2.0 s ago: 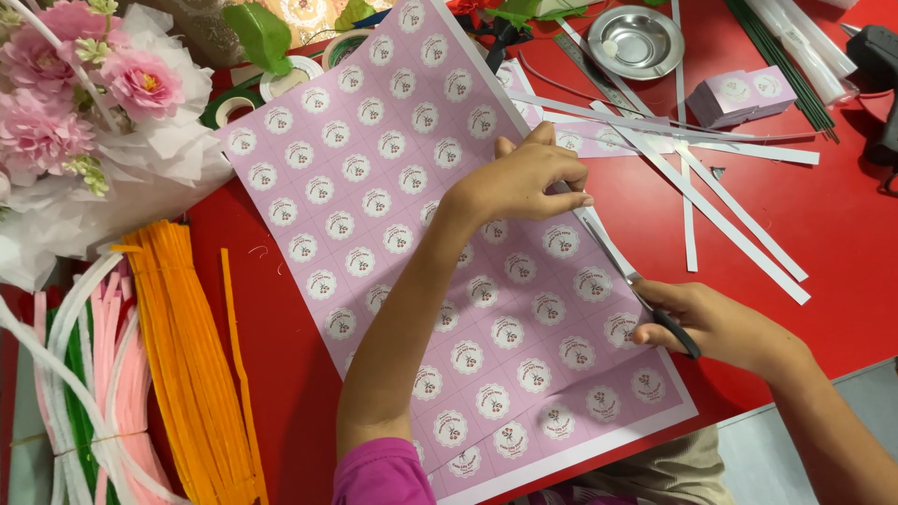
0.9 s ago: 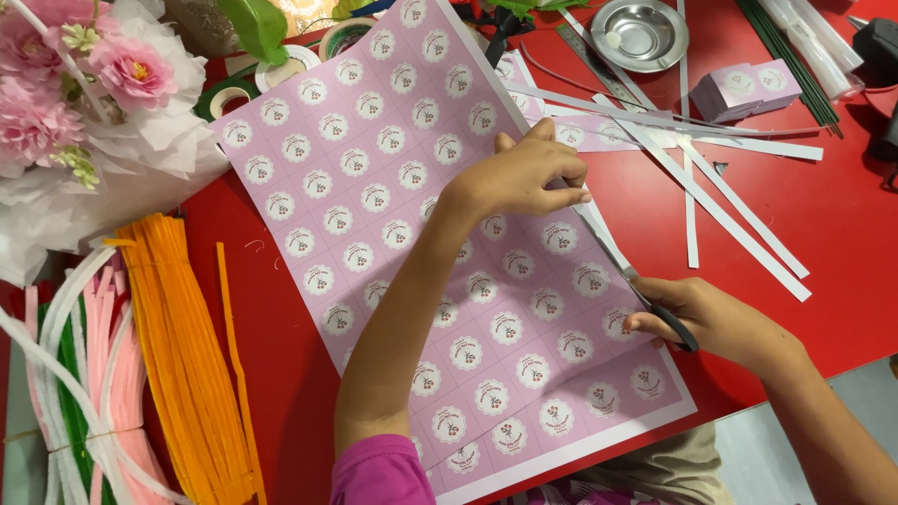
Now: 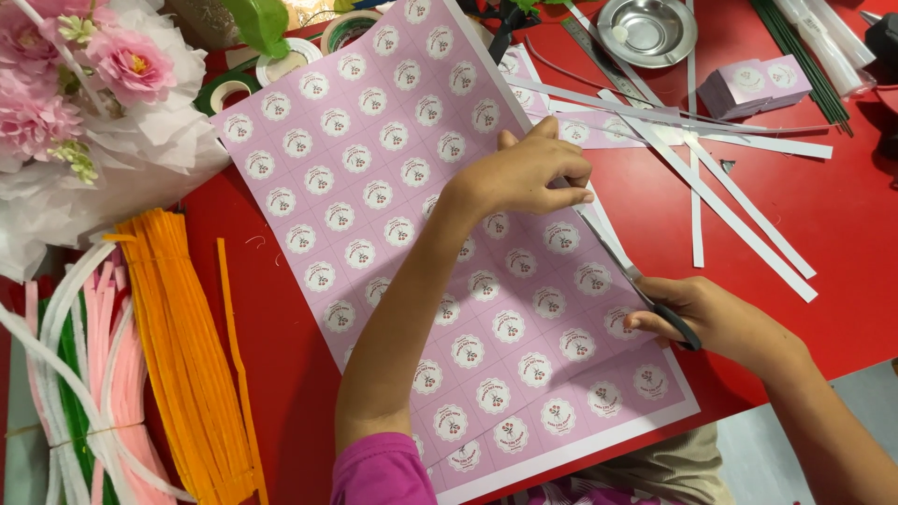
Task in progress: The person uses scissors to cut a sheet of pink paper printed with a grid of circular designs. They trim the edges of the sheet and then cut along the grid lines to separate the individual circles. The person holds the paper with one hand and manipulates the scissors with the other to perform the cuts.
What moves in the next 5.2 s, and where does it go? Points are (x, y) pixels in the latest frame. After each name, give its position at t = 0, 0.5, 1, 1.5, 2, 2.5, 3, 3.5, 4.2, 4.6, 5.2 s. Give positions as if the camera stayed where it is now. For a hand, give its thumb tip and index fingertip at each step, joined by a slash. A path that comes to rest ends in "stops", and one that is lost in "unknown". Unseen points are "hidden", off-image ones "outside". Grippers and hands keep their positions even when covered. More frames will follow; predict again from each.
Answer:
black-handled scissors: (634, 276) (635, 277) (634, 277) (633, 277) (633, 278) (632, 278) (637, 280) (625, 259) (618, 253) stops
left hand: (590, 195)/(553, 192) (589, 196)/(552, 192) (588, 196)/(553, 194) (588, 196)/(555, 195) (588, 197)/(555, 195) (588, 197)/(554, 195) (574, 181)/(560, 184) (580, 184)/(558, 184) (559, 158)/(537, 163) stops
right hand: (626, 323)/(653, 329) (626, 325)/(659, 326) (624, 325)/(656, 325) (624, 328)/(650, 326) (624, 327)/(653, 324) (622, 325)/(653, 324) (636, 336)/(650, 323) (627, 308)/(643, 307) (607, 294)/(644, 294) (607, 293)/(638, 296) (606, 294)/(635, 299)

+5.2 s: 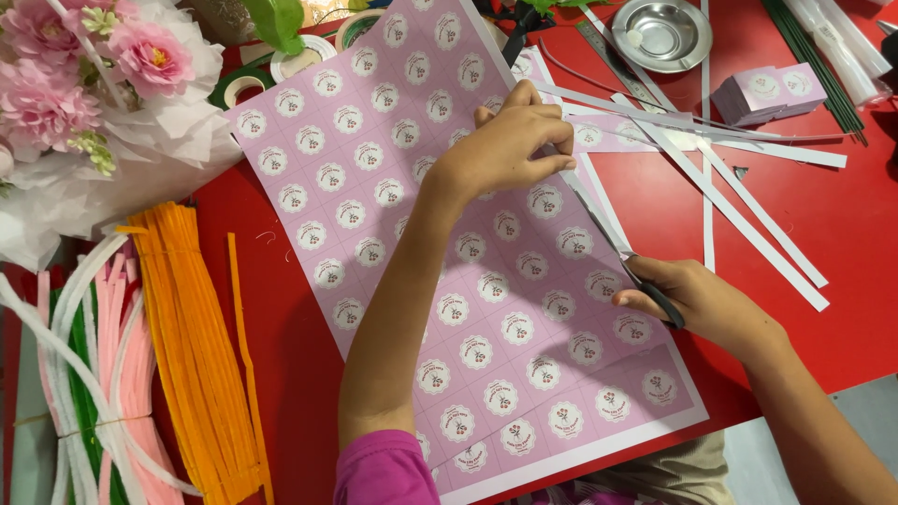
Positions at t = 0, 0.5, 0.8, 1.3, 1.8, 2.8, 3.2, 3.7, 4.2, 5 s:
pink sheet printed with circular labels: (408, 219) (409, 218) (409, 219) (408, 219) (408, 221) (465, 244) (473, 268) (484, 268) (474, 268) (467, 266)
black-handled scissors: (626, 260) (626, 257) (625, 257) (626, 256) (627, 256) (663, 281) (705, 287) (649, 257) (630, 249) (625, 251)
left hand: (573, 163)/(553, 168) (574, 163)/(555, 167) (575, 163)/(555, 168) (574, 163)/(555, 167) (574, 165)/(553, 167) (551, 113)/(527, 112) (542, 117)/(515, 119) (541, 126)/(516, 131) (521, 133)/(495, 139) (519, 138)/(492, 143)
right hand: (617, 297)/(646, 303) (617, 298)/(637, 299) (617, 297)/(639, 302) (617, 298)/(636, 298) (616, 299)/(640, 299) (653, 308)/(674, 319) (723, 352)/(676, 324) (667, 299)/(654, 304) (634, 290)/(669, 285) (628, 294)/(668, 287)

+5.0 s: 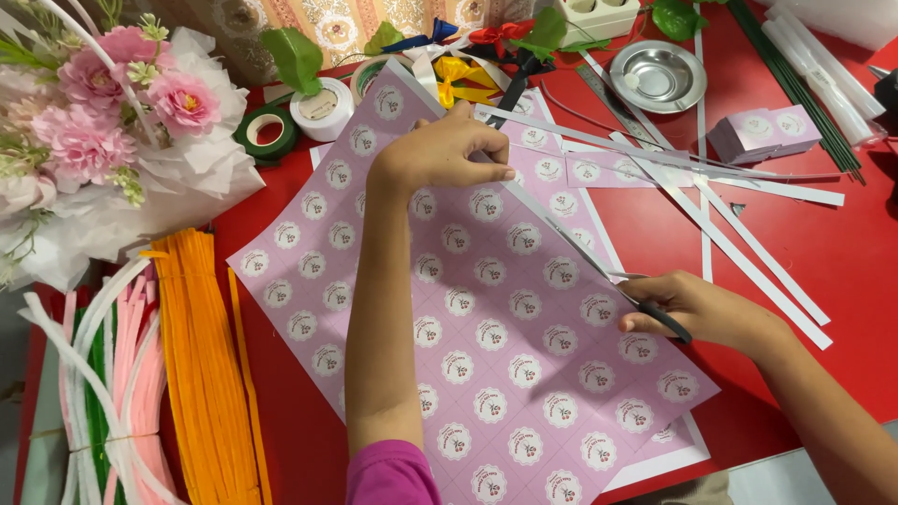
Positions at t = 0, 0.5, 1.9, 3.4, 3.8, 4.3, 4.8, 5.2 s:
black-handled scissors: (617, 283) (616, 284) (617, 283) (604, 264) (599, 259) stops
right hand: (620, 326)/(660, 320) (620, 324)/(656, 320) (618, 322)/(653, 313) (610, 305)/(639, 299) (605, 294)/(627, 297) (599, 297)/(638, 291) (596, 298)/(631, 294) (595, 299)/(630, 294)

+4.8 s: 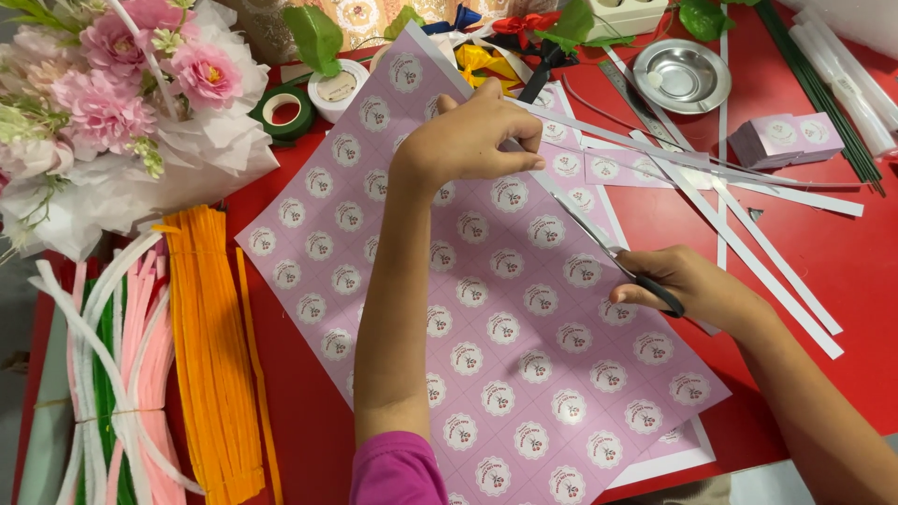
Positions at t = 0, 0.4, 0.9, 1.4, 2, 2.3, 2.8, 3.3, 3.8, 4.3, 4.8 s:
black-handled scissors: (615, 258) (614, 257) (614, 257) (609, 251) (610, 251) (610, 251) (612, 262) (622, 265) (602, 242) stops
left hand: (540, 162)/(511, 164) (540, 164)/(511, 164) (541, 163)/(512, 163) (549, 166)/(519, 165) (548, 167)/(518, 166) (549, 166)/(519, 165) (484, 79)/(453, 2) (421, 49)/(381, 66) (435, 49)/(379, 67) (419, 36)/(372, 70) (418, 39)/(369, 68)
right hand: (611, 296)/(646, 294) (610, 297)/(646, 294) (614, 301)/(641, 296) (605, 291)/(645, 283) (601, 291)/(639, 285) (601, 290)/(639, 284) (609, 308)/(652, 287) (619, 331)/(657, 295) (601, 282)/(631, 268) (590, 280)/(637, 263) (588, 281)/(637, 262)

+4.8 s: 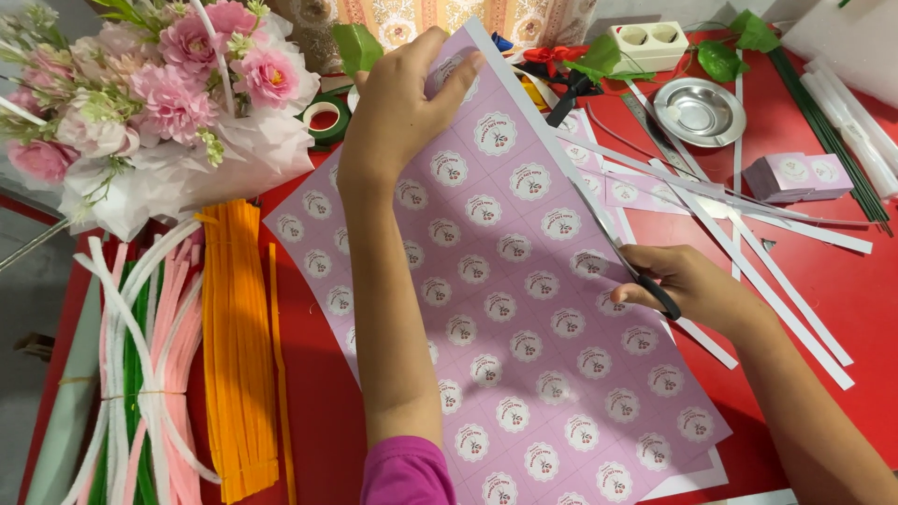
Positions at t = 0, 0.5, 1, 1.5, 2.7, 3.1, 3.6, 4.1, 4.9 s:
left hand: (475, 60)/(427, 83) (471, 60)/(425, 84) (480, 81)/(409, 85) (482, 83)/(414, 86) (496, 93)/(430, 92) (494, 96)/(433, 94) (517, 107)/(491, 77) (517, 107)/(490, 90) (526, 109)/(481, 105)
right hand: (612, 298)/(660, 283) (616, 299)/(661, 285) (615, 305)/(663, 290) (617, 309)/(664, 291) (612, 304)/(658, 283) (611, 302)/(658, 284) (609, 293)/(641, 282) (604, 295)/(648, 278) (610, 300)/(653, 273)

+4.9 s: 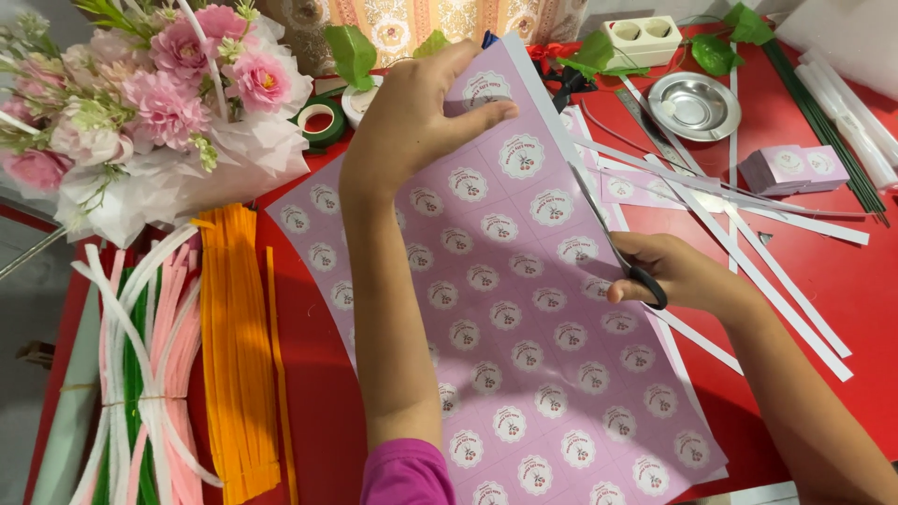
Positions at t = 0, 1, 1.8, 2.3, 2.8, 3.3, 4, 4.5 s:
black-handled scissors: (613, 244) (614, 238) (611, 233) (610, 231) (605, 218) (603, 216) (596, 206) (595, 201)
right hand: (606, 295)/(649, 268) (597, 280)/(631, 271) (591, 277)/(642, 254) (589, 272)/(638, 256) (584, 261)/(611, 252) (582, 261)/(626, 248) (575, 247)/(600, 241) (576, 247)/(625, 226)

